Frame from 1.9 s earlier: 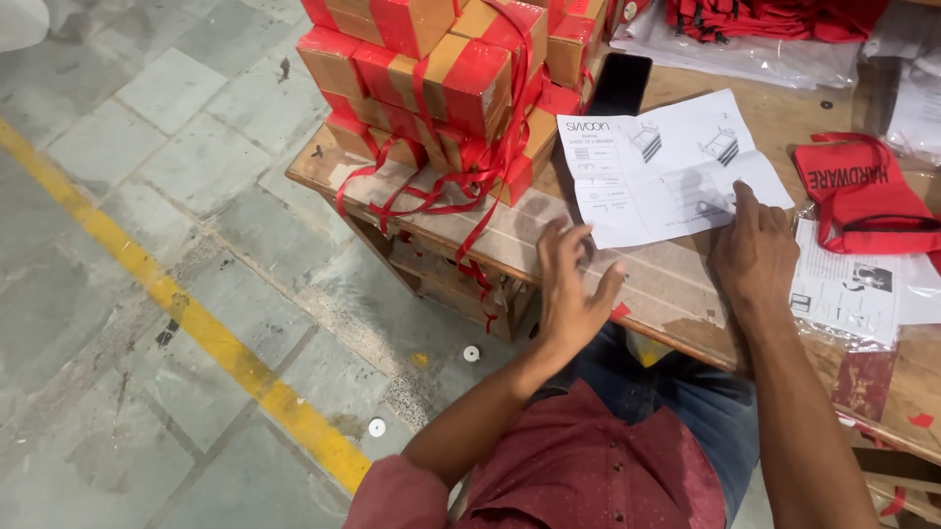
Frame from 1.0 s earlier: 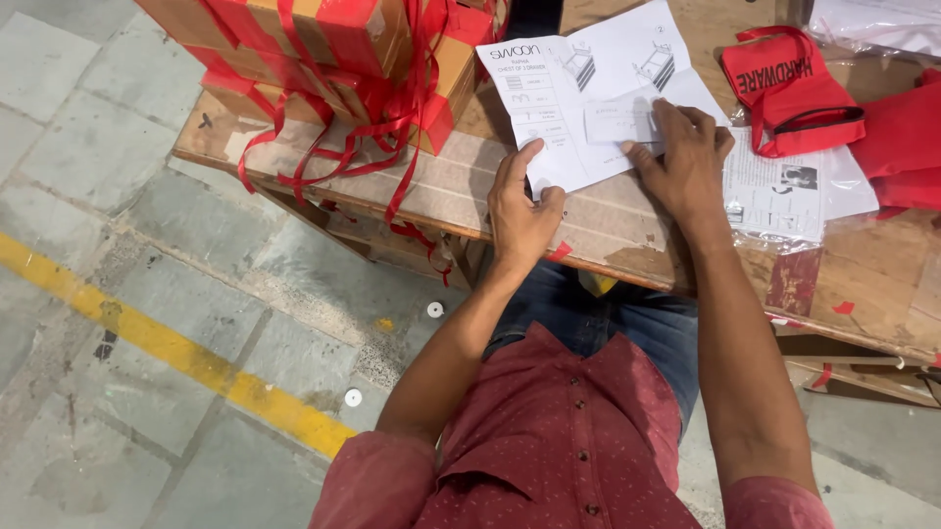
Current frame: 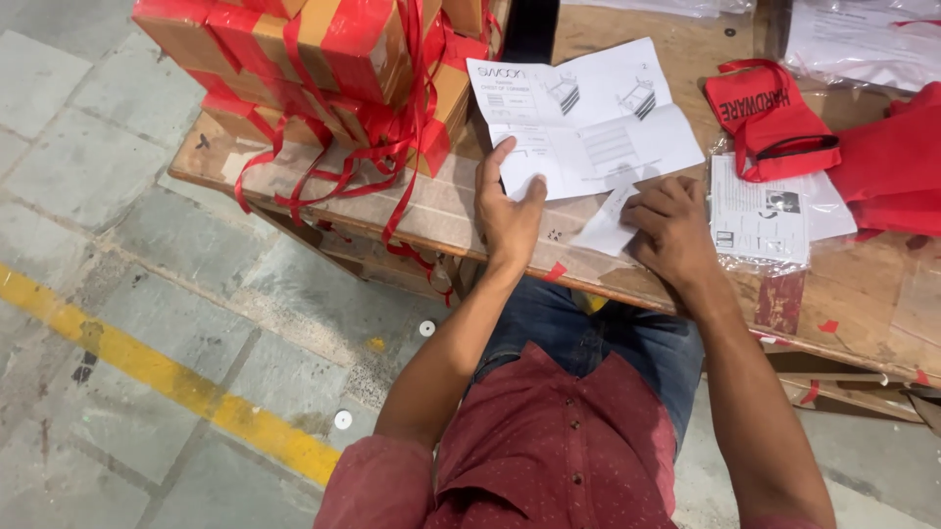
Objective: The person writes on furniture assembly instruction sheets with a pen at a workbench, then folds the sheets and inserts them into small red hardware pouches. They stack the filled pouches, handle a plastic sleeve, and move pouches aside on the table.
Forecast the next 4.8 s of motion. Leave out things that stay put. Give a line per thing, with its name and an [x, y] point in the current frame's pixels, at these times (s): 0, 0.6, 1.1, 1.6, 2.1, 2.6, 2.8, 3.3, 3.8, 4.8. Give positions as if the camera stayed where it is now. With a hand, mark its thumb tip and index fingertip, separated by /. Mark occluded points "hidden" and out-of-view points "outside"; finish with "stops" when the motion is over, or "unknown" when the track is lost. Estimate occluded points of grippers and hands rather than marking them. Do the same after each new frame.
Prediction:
white assembly instruction sheet: [584, 122] [586, 110] [572, 112] [566, 100] [567, 104] [565, 93] [571, 124] [577, 186] [619, 124] [915, 257]
left hand: [540, 182]/[510, 140] [559, 173]/[488, 129] [545, 165]/[527, 144] [547, 168]/[523, 140] [548, 170]/[522, 128] [538, 172]/[549, 121] [544, 164]/[491, 105] [532, 180]/[541, 167] [558, 165]/[568, 154] [703, 195]/[717, 167]
right hand: [641, 234]/[626, 219] [620, 184]/[650, 138] [649, 164]/[693, 124] [654, 93]/[675, 81] [641, 99]/[680, 75] [615, 114]/[613, 77] [623, 138]/[613, 109] [655, 177]/[630, 152] [644, 168]/[645, 163] [896, 280]/[913, 266]

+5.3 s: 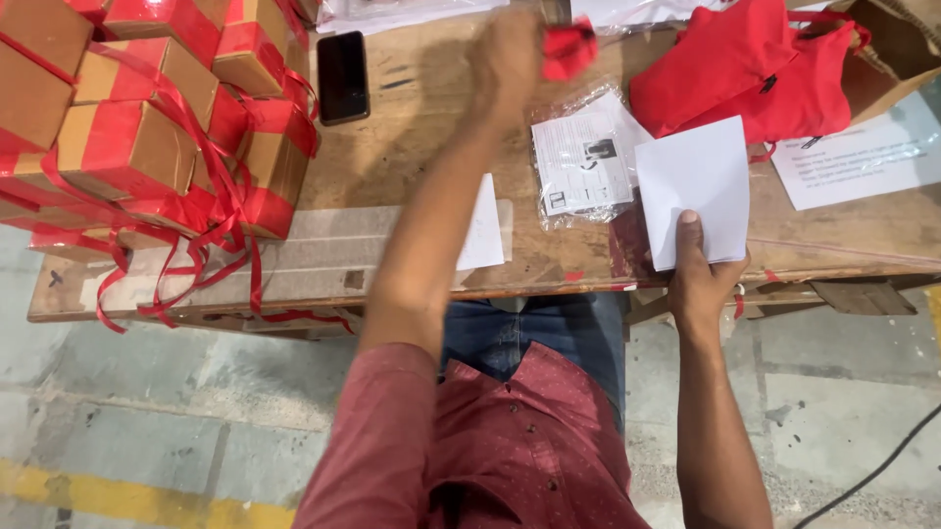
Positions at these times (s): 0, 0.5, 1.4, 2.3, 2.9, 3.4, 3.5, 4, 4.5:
white assembly instruction sheet: [692, 191] [692, 196] [500, 243] [484, 254] [476, 254] [475, 252] [478, 249] [474, 256] [476, 236]
red HARDWARE pouch: [566, 50] [412, 79] [417, 186] [390, 190] [379, 196] [378, 194] [381, 192] [387, 195] [395, 185]
left hand: [537, 58]/[540, 64] [391, 82]/[396, 82] [453, 212]/[456, 215] [445, 203]/[444, 195] [443, 207]/[438, 195] [445, 202]/[436, 201] [444, 204]/[437, 200] [436, 210]/[436, 207] [410, 243]/[386, 217]
right hand: [692, 214]/[693, 204] [681, 221]/[706, 201] [505, 263]/[510, 228] [483, 251]/[479, 251] [470, 252]/[481, 268] [468, 250]/[476, 260] [473, 245]/[476, 255] [469, 252]/[472, 261] [477, 238]/[480, 228]

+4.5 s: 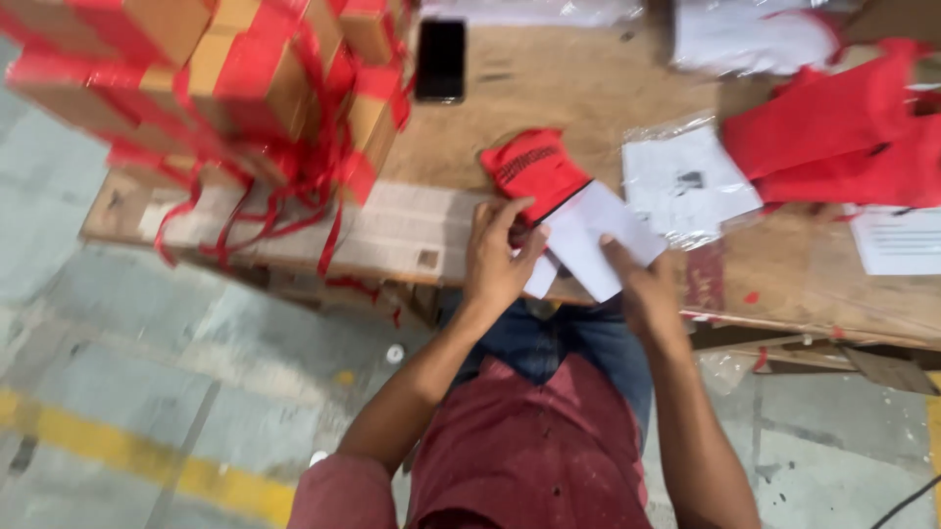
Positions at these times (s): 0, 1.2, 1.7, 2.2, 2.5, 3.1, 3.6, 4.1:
white assembly instruction sheet: [600, 238] [586, 257] [581, 262] [574, 272] [577, 269] [609, 242] [587, 271] [591, 283]
red HARDWARE pouch: [537, 172] [527, 182] [525, 185] [524, 186] [520, 191] [542, 187] [526, 185] [551, 189]
left hand: [543, 230]/[528, 200] [568, 210]/[572, 195] [567, 213]/[569, 203] [567, 219]/[573, 204] [557, 235]/[577, 217] [557, 253]/[549, 222] [575, 214]/[585, 192] [597, 218]/[601, 205]
right hand: [605, 240]/[602, 232] [586, 255]/[584, 258] [579, 260]/[579, 257] [578, 267]/[573, 254] [582, 263]/[578, 248] [609, 238]/[605, 228] [589, 255]/[588, 250] [594, 263]/[598, 257]

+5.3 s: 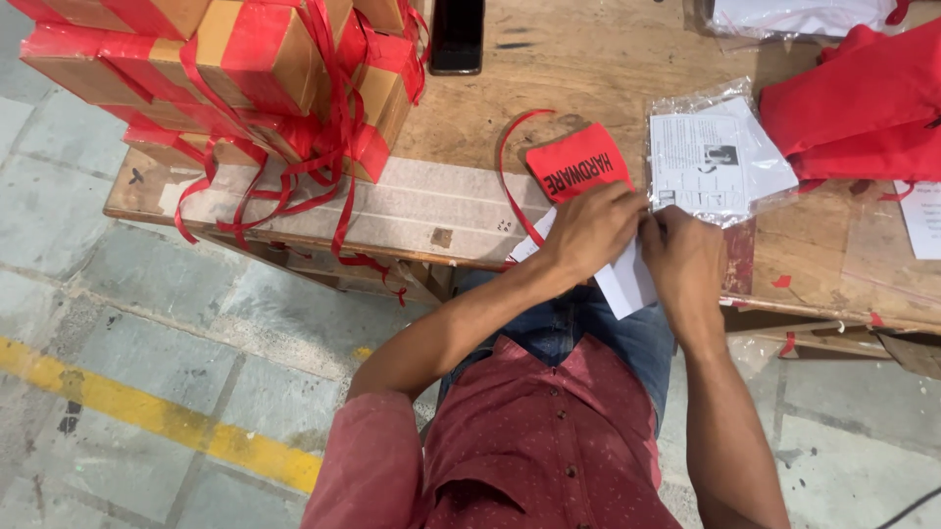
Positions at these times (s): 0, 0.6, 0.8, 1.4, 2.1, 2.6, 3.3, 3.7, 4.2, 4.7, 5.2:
white assembly instruction sheet: [629, 276] [630, 257] [624, 249] [643, 239] [630, 242] [645, 238] [634, 218] [622, 194] [603, 199] [585, 203] [580, 185]
red HARDWARE pouch: [579, 168] [581, 174] [577, 173] [578, 170] [544, 171] [580, 186] [564, 180] [546, 181] [551, 167] [543, 170] [540, 157]
left hand: [635, 217]/[645, 201] [581, 248]/[576, 205] [583, 247]/[578, 204] [587, 240]/[579, 205] [623, 198]/[620, 175] [615, 241]/[622, 219] [615, 220]/[625, 188] [610, 198]/[624, 180] [564, 153]/[575, 135] [573, 189]/[587, 156] [573, 189]/[578, 158]
right hand: [646, 215]/[652, 222] [653, 214]/[660, 201] [654, 203]/[662, 195] [658, 261]/[646, 259] [642, 256]/[638, 275] [641, 250]/[644, 255] [622, 242]/[609, 241] [607, 223]/[598, 231] [568, 214]/[586, 206] [582, 244]/[599, 237] [640, 170]/[659, 150]

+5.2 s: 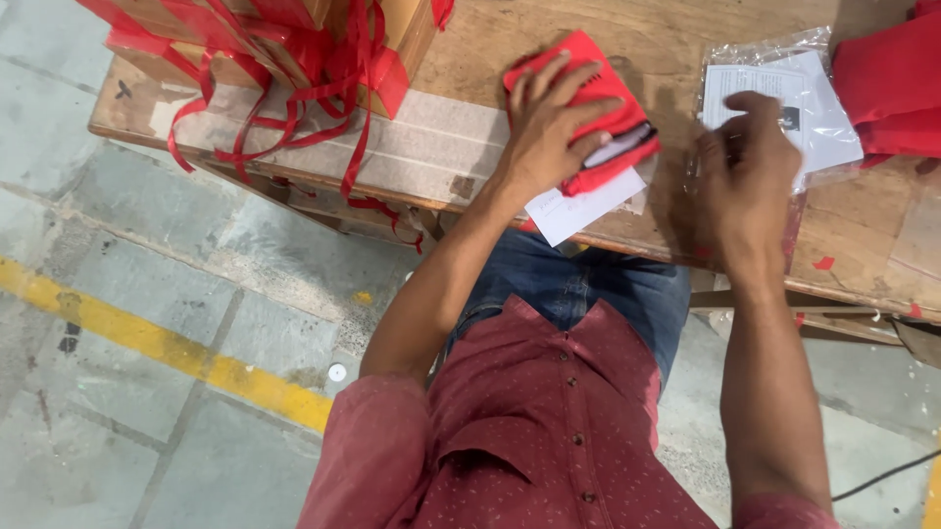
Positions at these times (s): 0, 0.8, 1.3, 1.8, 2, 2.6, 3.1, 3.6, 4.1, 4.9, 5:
white assembly instruction sheet: [619, 145] hidden hidden hidden hidden hidden [609, 117] stops
red HARDWARE pouch: [581, 112] [561, 81] stops
clear plastic sleeve with printed leaflet: [753, 103] [677, 111] [608, 136] [567, 161] [600, 183] [632, 197] [719, 202] [726, 177] [707, 254] [675, 267] [686, 263]
clear plastic sleeve with white paper: [828, 115] [828, 115] [766, 120] [710, 103] [704, 112] hidden hidden hidden hidden hidden hidden
left hand: [611, 150]/[621, 114] [677, 162]/[630, 71] [594, 153]/[575, 114] [569, 181]/[580, 164] [570, 165]/[593, 153] [584, 191]/[572, 168] [642, 199]/[635, 195] [672, 196]/[664, 135] [677, 248]/[699, 184] [631, 242]/[652, 236] [652, 227]/[670, 232]
right hand: [696, 132]/[720, 109] [707, 147]/[707, 121] [810, 164]/[818, 156] [779, 134]/[791, 143] [752, 181]/[766, 179] [606, 252]/[645, 206] [692, 233]/[721, 198] [722, 217]/[736, 178] [724, 253]/[729, 226] [693, 297]/[701, 258] [705, 279]/[719, 255]

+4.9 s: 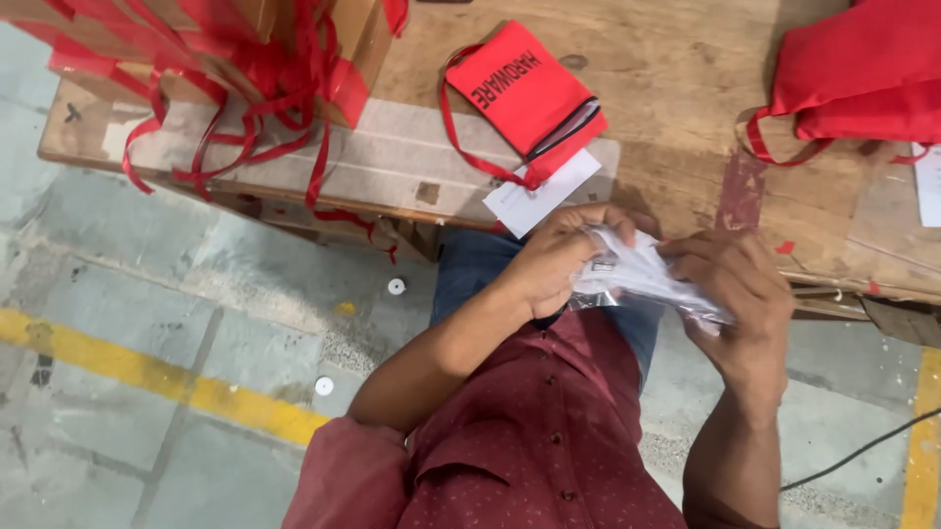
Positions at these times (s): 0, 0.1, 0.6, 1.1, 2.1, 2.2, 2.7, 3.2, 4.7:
red HARDWARE pouch: [525, 94] [525, 94] [525, 94] [525, 94] [498, 82] [498, 79] [487, 77] [500, 63] [472, 82]
clear plastic sleeve with printed leaflet: [647, 276] [657, 271] [665, 254] [662, 238] [601, 147] [589, 145] [557, 164] [559, 160] [544, 160]
left hand: [602, 251]/[622, 245] [622, 236]/[640, 239] [635, 235]/[641, 187] [579, 151]/[575, 112] [537, 129]/[527, 125] [534, 119]/[520, 120] [532, 116]/[518, 112] [546, 109]/[537, 102] [535, 119]/[532, 105]
right hand: [667, 305]/[672, 267] [677, 288]/[689, 265] [653, 284]/[759, 208] [659, 215]/[651, 197] [606, 114]/[615, 103] [593, 113]/[601, 102] [550, 134]/[565, 127] [544, 123]/[563, 98] [545, 117]/[554, 106]

